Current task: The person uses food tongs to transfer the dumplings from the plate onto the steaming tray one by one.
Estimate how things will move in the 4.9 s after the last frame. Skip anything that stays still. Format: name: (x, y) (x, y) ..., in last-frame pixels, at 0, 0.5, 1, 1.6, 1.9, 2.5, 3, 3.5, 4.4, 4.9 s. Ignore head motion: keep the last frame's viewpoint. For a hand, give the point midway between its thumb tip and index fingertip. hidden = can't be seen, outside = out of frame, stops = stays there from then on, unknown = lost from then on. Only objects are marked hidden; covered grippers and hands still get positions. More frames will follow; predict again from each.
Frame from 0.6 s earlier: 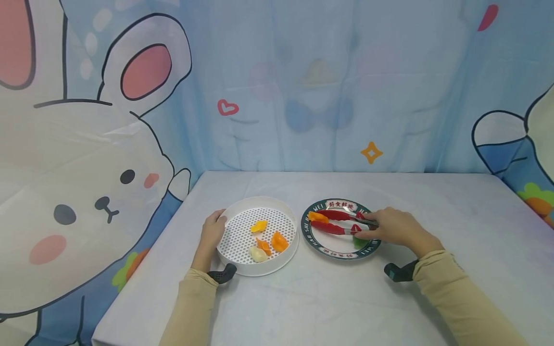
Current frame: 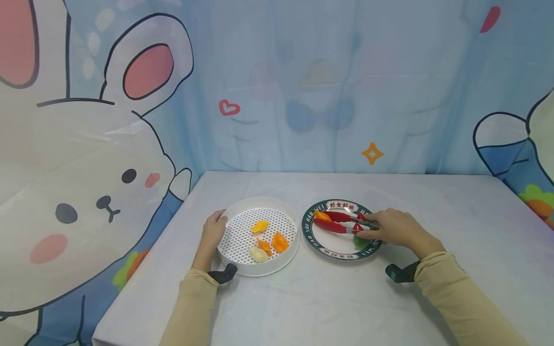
red food tongs: (345, 223) (349, 213) (339, 205) (312, 234) (312, 232) (325, 226) (355, 225) (385, 234) (389, 233) (383, 218)
green dumpling: (361, 241) (361, 241) (361, 241) (361, 241) (361, 241) (361, 241) (361, 241) (361, 241) (361, 234) (353, 216)
orange dumpling: (321, 216) (324, 205) (314, 196) (284, 235) (290, 238) stops
right hand: (373, 227) (376, 219) (368, 213) (341, 235) (343, 237) (357, 230) (386, 226) (415, 231) (420, 232) (412, 221)

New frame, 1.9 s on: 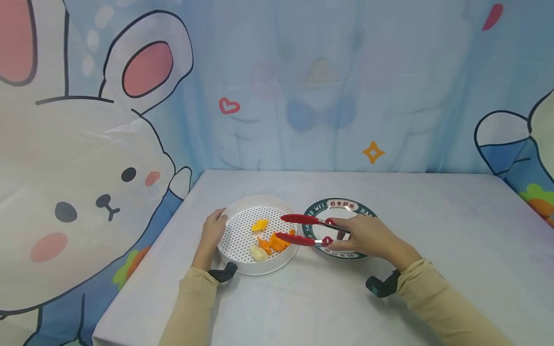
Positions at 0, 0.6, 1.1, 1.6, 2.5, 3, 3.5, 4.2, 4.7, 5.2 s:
red food tongs: (313, 231) (325, 225) (356, 223) (385, 233) (389, 232) (384, 217) (375, 204) (306, 223) (304, 229) (315, 216)
green dumpling: (360, 238) (360, 238) (360, 238) (360, 238) (361, 233) (354, 215) (342, 198) (278, 218) (286, 222) (286, 222)
right hand: (344, 236) (357, 229) (386, 225) (416, 230) (420, 231) (412, 220) (403, 209) (338, 228) (335, 234) (346, 222)

